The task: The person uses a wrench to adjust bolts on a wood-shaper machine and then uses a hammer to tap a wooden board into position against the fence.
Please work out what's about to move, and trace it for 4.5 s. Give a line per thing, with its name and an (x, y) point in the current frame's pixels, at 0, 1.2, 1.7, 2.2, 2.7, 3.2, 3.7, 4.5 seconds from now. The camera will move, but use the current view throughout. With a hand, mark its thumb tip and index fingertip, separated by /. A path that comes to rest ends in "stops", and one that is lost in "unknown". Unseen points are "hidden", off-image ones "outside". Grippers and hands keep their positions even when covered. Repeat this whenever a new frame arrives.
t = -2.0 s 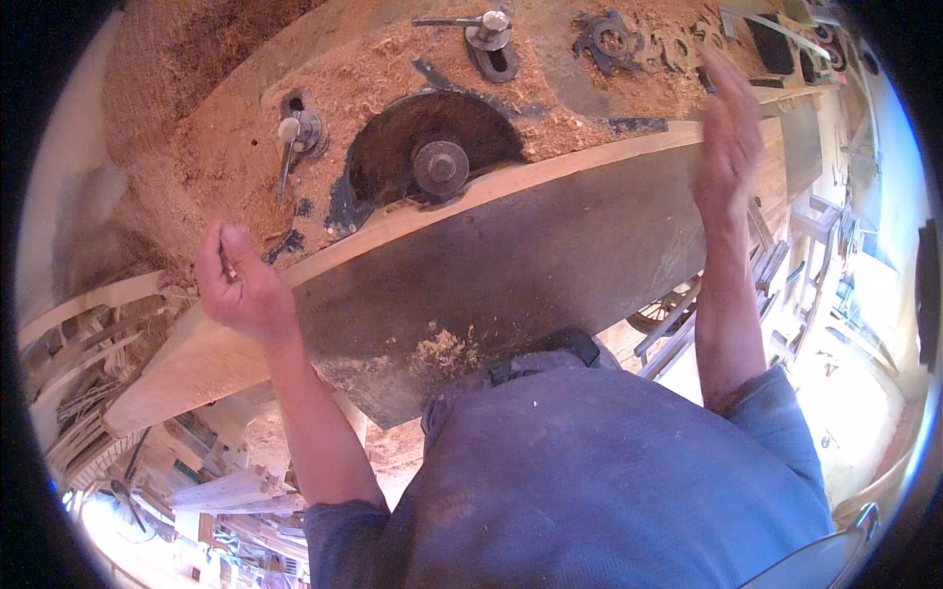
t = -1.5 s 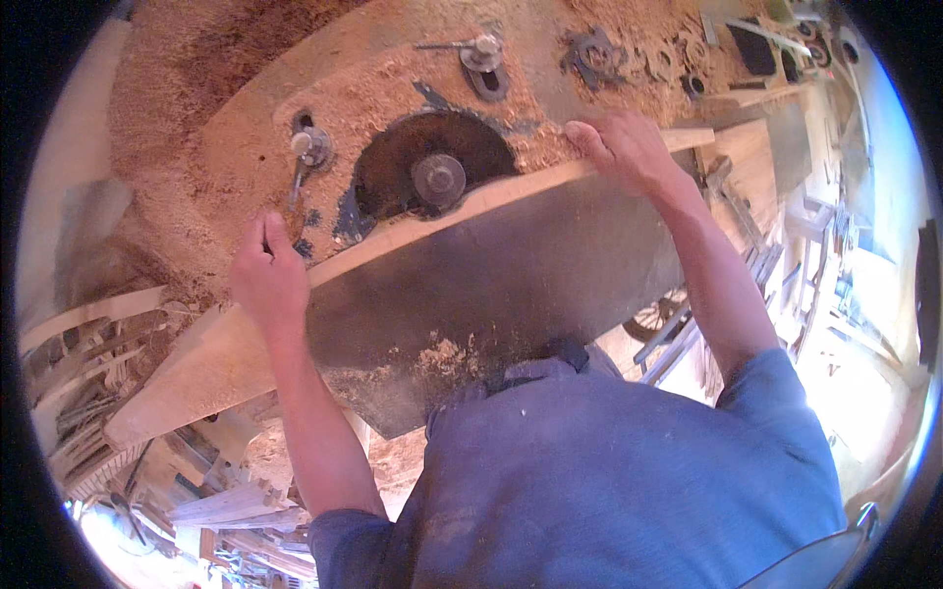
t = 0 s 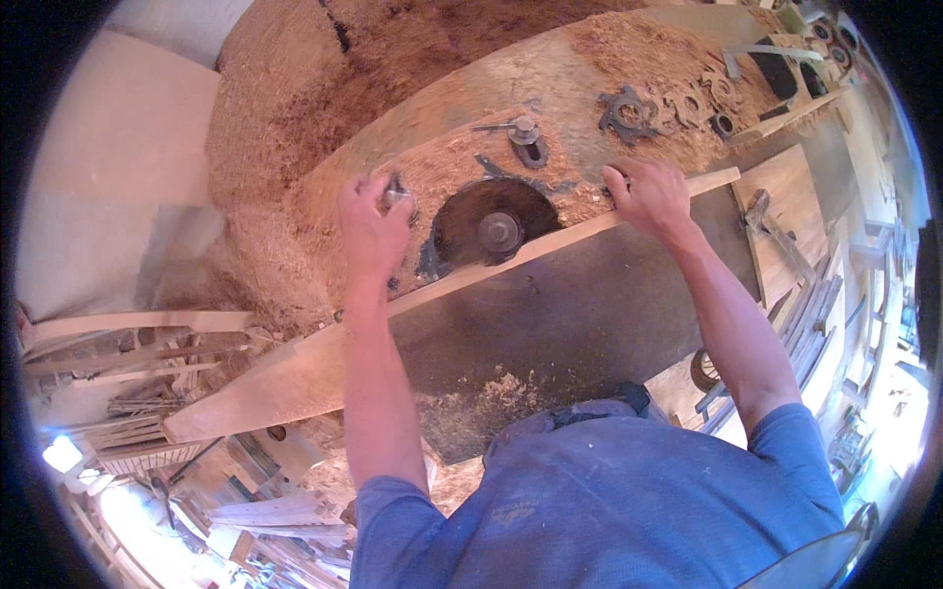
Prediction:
steel clamp bolt with lever: (523, 130) (523, 130) (528, 128) (535, 121) (529, 129) (521, 128) (525, 129) (553, 142)
wood-faced shaper fence: (508, 259) (519, 256) (537, 249) (553, 247) (566, 250) (555, 247) (553, 249) (573, 250)
left hand: (402, 202)/(396, 202) (418, 204)/(421, 172) (512, 114)/(499, 136) (513, 124)/(507, 115) (506, 147)/(484, 119) (464, 149)/(464, 132) (484, 135)/(470, 154) (508, 138)/(522, 130)
right hand: (606, 171)/(614, 172) (605, 172)/(618, 177) (603, 173)/(616, 180) (599, 172)/(610, 181) (598, 174)/(605, 177) (596, 177)/(605, 185) (601, 176)/(609, 183) (596, 176)/(598, 184)

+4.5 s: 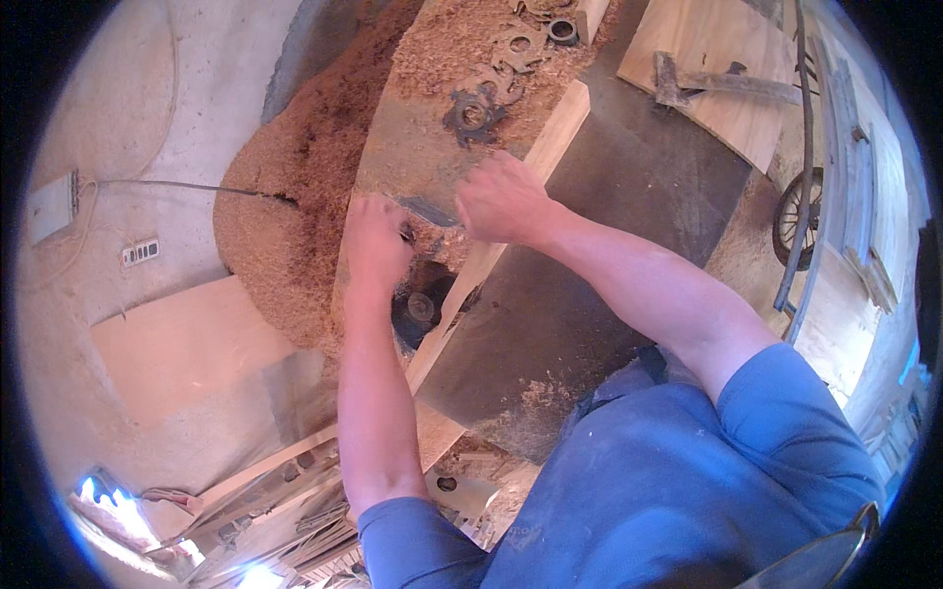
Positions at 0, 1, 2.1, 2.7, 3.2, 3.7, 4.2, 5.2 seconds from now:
wooden-handled hammer: (716, 82) (716, 82) (716, 82) (716, 82) (716, 82) (716, 82) (716, 82) (697, 80)
steel clamp bolt with lever: (401, 228) (385, 236) stops
left hand: (391, 235)/(397, 219) (370, 264)/(356, 263) (374, 216)/(377, 220) (360, 282)/(345, 305) (382, 287)/(338, 286) (381, 277)/(338, 277) (366, 282)/(333, 281) (571, 392)/(546, 382)
right hand: (467, 207)/(481, 206) (470, 208)/(486, 206) (469, 207)/(480, 205) (470, 198)/(486, 191) (477, 186)/(494, 183) (487, 189)/(477, 169) (700, 311)/(696, 283) (736, 92)/(719, 63)

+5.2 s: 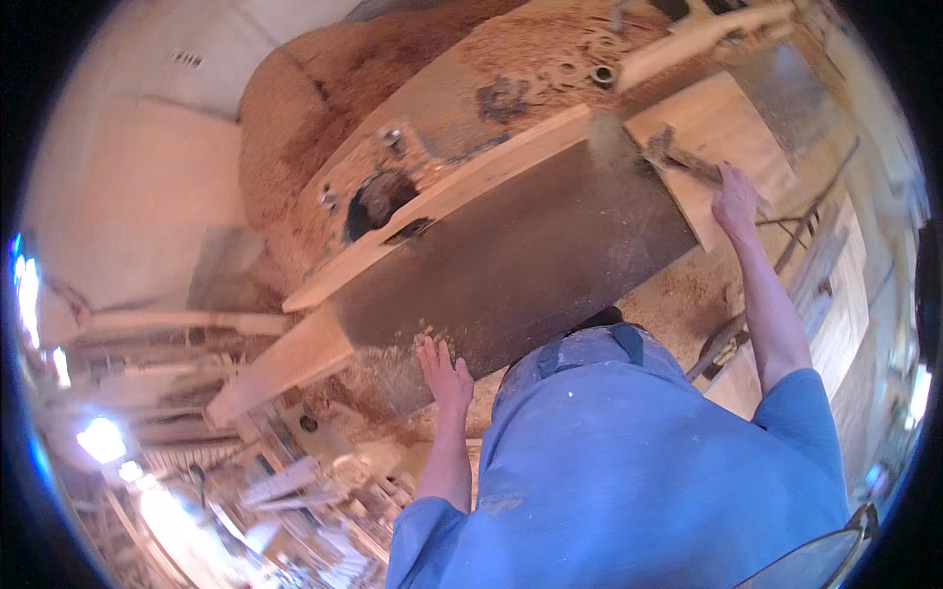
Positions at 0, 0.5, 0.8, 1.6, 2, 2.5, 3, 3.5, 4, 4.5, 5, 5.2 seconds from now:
wooden-handled hammer: (693, 162) (662, 194) (612, 273) (760, 140) (775, 113) stops
open-ended steel wrench: (693, 164) (693, 164) (693, 164) (693, 164) (704, 178) (650, 197) (652, 176) (636, 213) (549, 274) (461, 341) (416, 352) (407, 348)
square wooden board: (710, 150) (710, 150) (710, 150) (710, 150) (710, 150) (709, 166) (725, 136) (709, 169) (609, 223) (495, 294) (478, 305) (474, 298)
left hand: (461, 364)/(444, 343) (496, 364)/(474, 347) (483, 310)/(465, 291) (575, 246)/(568, 219) (668, 193)/(674, 168) (640, 245)/(638, 232) (672, 215)/(673, 213) (664, 256)/(653, 253) (582, 307)/(559, 297) (480, 365)/(454, 357) (437, 371)/(422, 363) (430, 363)/(418, 357)
right hand: (724, 192)/(721, 164) (698, 232)/(695, 219) (650, 285)/(643, 271) (778, 175)/(776, 169) (788, 159)/(787, 149) (777, 201)/(778, 202) (820, 154)/(804, 138) (797, 189)/(784, 173) (718, 223)/(707, 211) (604, 299)/(605, 290) (570, 289)/(584, 298) (564, 281)/(578, 290)

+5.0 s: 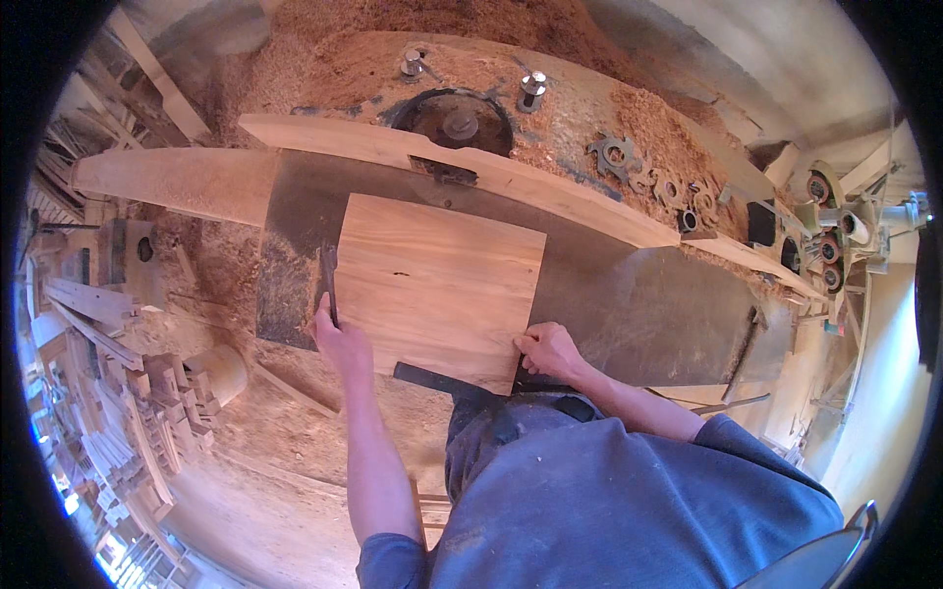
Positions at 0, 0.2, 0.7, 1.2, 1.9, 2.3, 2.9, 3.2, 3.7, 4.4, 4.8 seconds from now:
wooden-handled hammer: (744, 348) (744, 348) (744, 348) (744, 348) (744, 348) (744, 348) (740, 337) (745, 338) (760, 281) (564, 67) (603, 73)
open-ended steel wrench: (330, 283) (322, 272) (337, 246) (339, 248) (341, 247) (364, 237) (640, 336) (635, 319) stops
square wooden board: (436, 292) (434, 284) (438, 268) (437, 270) (436, 272) (427, 278) stops
left hand: (333, 317)/(322, 296) (332, 303)/(323, 286) (342, 283)/(325, 266) (342, 293)/(325, 268) (341, 287)/(323, 266) (359, 284)/(340, 264) (594, 350)/(606, 330) (622, 314)/(632, 288) (659, 257)/(661, 230) (661, 245)/(651, 224) (665, 241)/(654, 226)
right hand: (518, 341)/(521, 356) (518, 330)/(521, 346) (511, 331)/(520, 348) (511, 337)/(525, 353) (511, 337)/(524, 351) (571, 304)/(567, 312) (724, 360)/(733, 350) (728, 351)/(727, 346) (734, 296)/(740, 289) (592, 85)/(581, 66) (611, 101)/(608, 90)

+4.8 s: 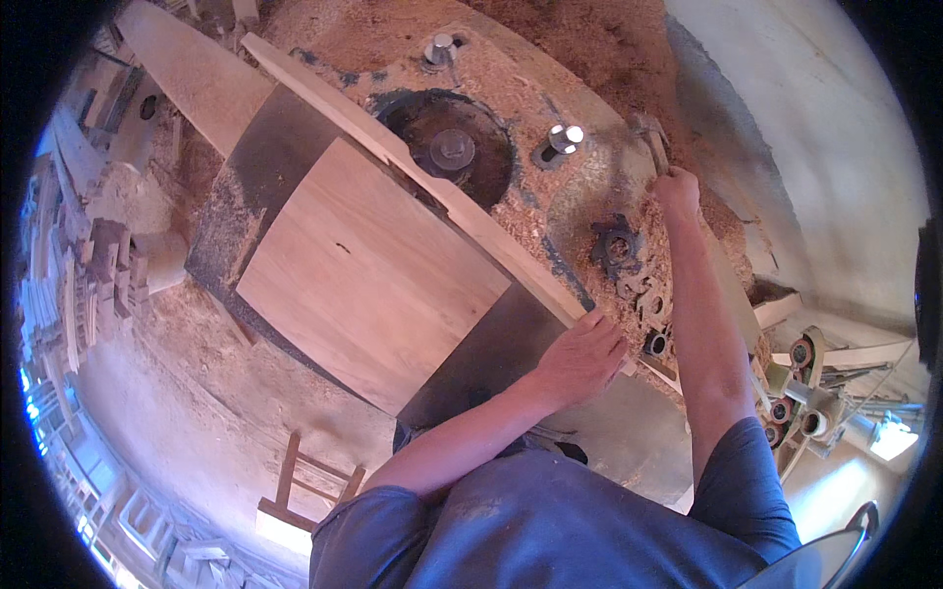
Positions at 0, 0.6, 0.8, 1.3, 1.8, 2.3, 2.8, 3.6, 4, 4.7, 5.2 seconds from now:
wooden-handled hammer: (659, 155) (619, 163) (640, 163) (627, 184) (622, 182) (628, 179) (605, 168) (637, 120) (618, 95) (611, 83) (543, 31)
left hand: (622, 365)/(619, 344) (617, 369)/(621, 347) (612, 373)/(622, 348) (313, 313)/(269, 308) (309, 314)/(265, 308) (305, 308)/(263, 302) (301, 307)/(257, 299) (310, 296)/(270, 289) (315, 296)/(277, 288) (317, 300)/(281, 291) (321, 301)/(282, 292)
right hand: (650, 186)/(653, 173) (629, 197)/(629, 169) (639, 194)/(639, 179) (626, 219)/(634, 198) (625, 211)/(633, 194) (624, 207)/(631, 193) (611, 205)/(614, 183) (637, 150)/(630, 111) (612, 98)/(582, 64) (639, 107)/(610, 57) (572, 79)/(550, 21)

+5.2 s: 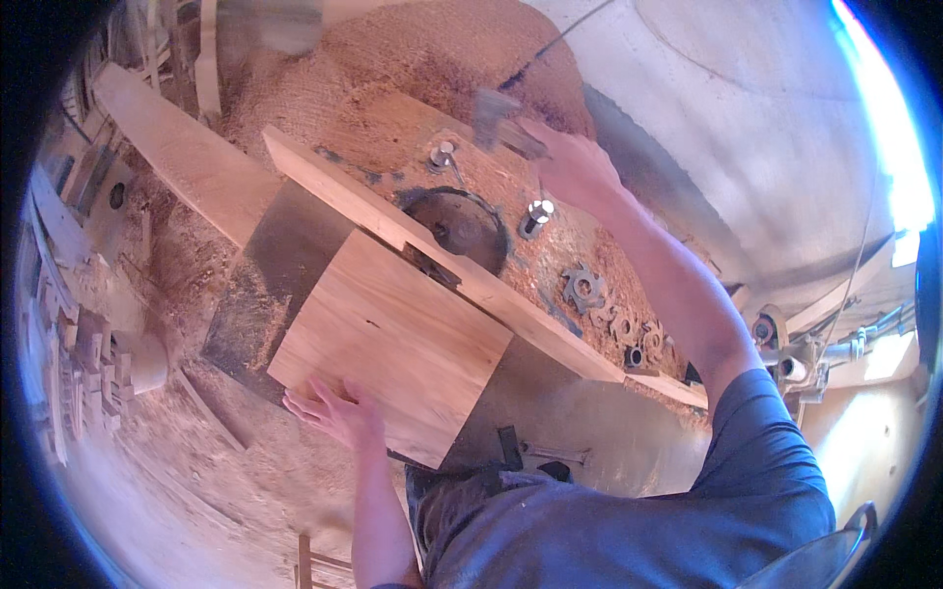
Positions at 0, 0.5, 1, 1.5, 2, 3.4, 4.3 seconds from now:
wooden-handled hammer: (523, 140) (515, 164) (503, 246) (504, 166) (465, 96) (617, 204) (645, 443)
open-ended steel wrench: (554, 454) (554, 454) (554, 454) (554, 454) (554, 454) (554, 454) (597, 455)
square wooden board: (390, 348) (386, 347) (390, 348) (390, 346) (389, 348) (393, 350) (385, 396)
left hand: (343, 381)/(305, 377) (341, 385)/(304, 377) (340, 383)/(306, 374) (341, 385)/(306, 377) (342, 385)/(306, 376) (325, 335)/(299, 308) (339, 433)/(298, 419)
right hand: (538, 169)/(517, 126) (519, 190)/(509, 157) (484, 219)/(483, 210) (510, 184)/(465, 165) (484, 126)/(462, 92) (627, 230)/(624, 187) (558, 457)/(561, 440)

